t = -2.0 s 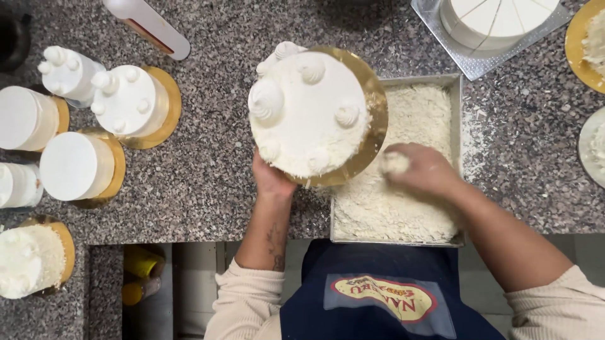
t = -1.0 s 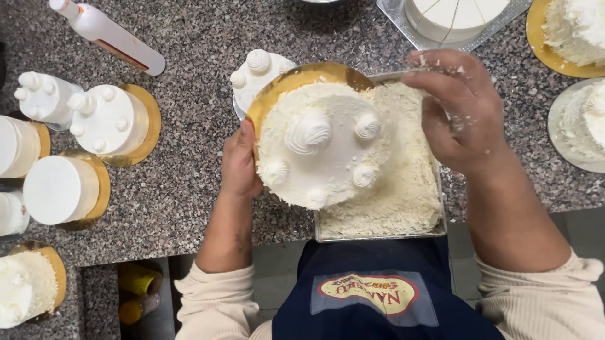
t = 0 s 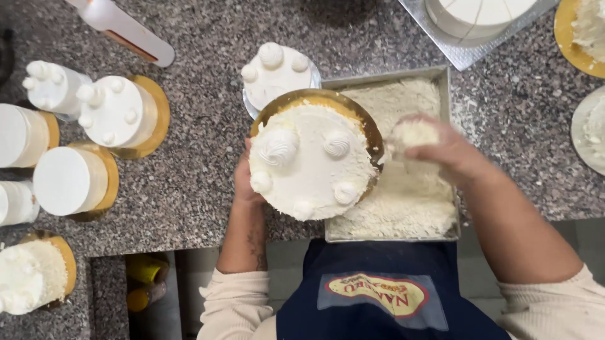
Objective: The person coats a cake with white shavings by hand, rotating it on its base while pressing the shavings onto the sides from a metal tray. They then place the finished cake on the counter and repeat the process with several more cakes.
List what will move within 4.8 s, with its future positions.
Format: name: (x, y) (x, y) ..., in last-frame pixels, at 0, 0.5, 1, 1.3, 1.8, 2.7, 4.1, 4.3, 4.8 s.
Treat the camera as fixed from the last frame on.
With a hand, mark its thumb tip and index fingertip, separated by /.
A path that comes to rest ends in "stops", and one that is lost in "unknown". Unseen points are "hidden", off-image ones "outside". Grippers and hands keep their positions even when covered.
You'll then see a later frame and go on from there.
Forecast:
white frosted cake on gold base: (315, 156) (329, 167) (344, 149) (336, 131) (315, 126) (332, 129) (272, 167) (228, 182) (206, 221)
left hand: (246, 142)/(277, 131) (262, 144)/(289, 137) (269, 115)/(305, 109) (262, 144)/(292, 122) (241, 136)/(268, 117) (278, 134)/(298, 120) (220, 190)/(244, 162) (188, 217)/(205, 187) (182, 256)/(191, 226)
right hand: (403, 153)/(393, 122) (395, 120)/(359, 106) (395, 103)/(372, 98) (405, 109)/(402, 100) (406, 119)/(398, 100) (354, 102)/(342, 82) (429, 159)/(426, 146) (431, 165)/(434, 156) (427, 165)/(432, 155)

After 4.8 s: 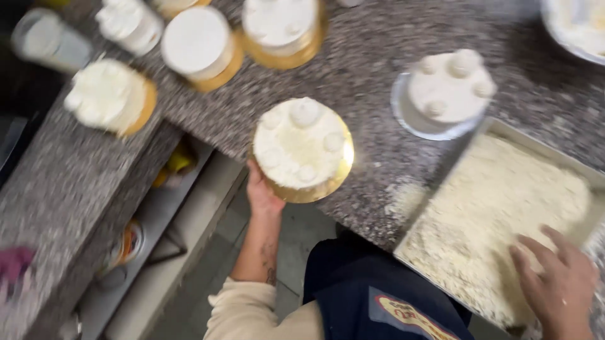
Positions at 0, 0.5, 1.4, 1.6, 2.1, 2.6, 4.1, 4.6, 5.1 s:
white frosted cake on gold base: (302, 148) (262, 138) (228, 120) stops
white frosted cake on silver base: (447, 92) (447, 92) (447, 92) (447, 92) (447, 85) (400, 91) (460, 166) (493, 204) (536, 170)
left hand: (249, 160)/(269, 142) (225, 164)/(239, 146) (263, 189)/(259, 190) (302, 195)/(310, 201) (390, 103)/(393, 88) (348, 97)/(347, 97) (394, 143)/(414, 140) (424, 145)/(447, 151) (437, 134)/(461, 138)

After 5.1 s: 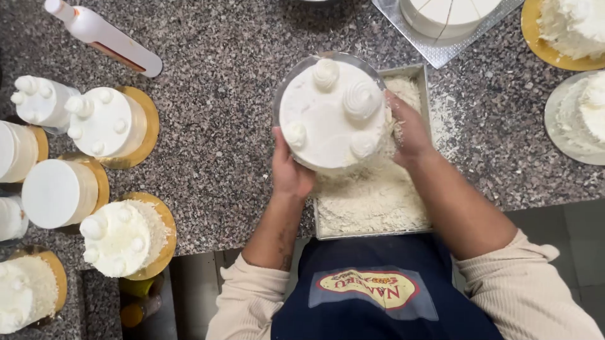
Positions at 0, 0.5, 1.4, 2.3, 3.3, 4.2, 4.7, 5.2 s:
white frosted cake on silver base: (333, 113) (312, 108) (291, 132) (299, 132) (314, 158) (327, 120) (314, 114) (291, 132)
left hand: (271, 128)/(299, 112) (249, 119)/(272, 103) (251, 148)/(272, 129) (236, 115)/(266, 113) (261, 143)/(293, 136) (265, 124)/(297, 110) (258, 120)/(282, 111) (252, 147)/(269, 128)
right hand: (388, 92)/(370, 91) (383, 98)/(374, 84) (386, 114)/(368, 97) (372, 122)/(357, 98) (384, 114)/(356, 106) (390, 109)/(390, 97) (345, 140)/(350, 117) (365, 171)/(359, 151)

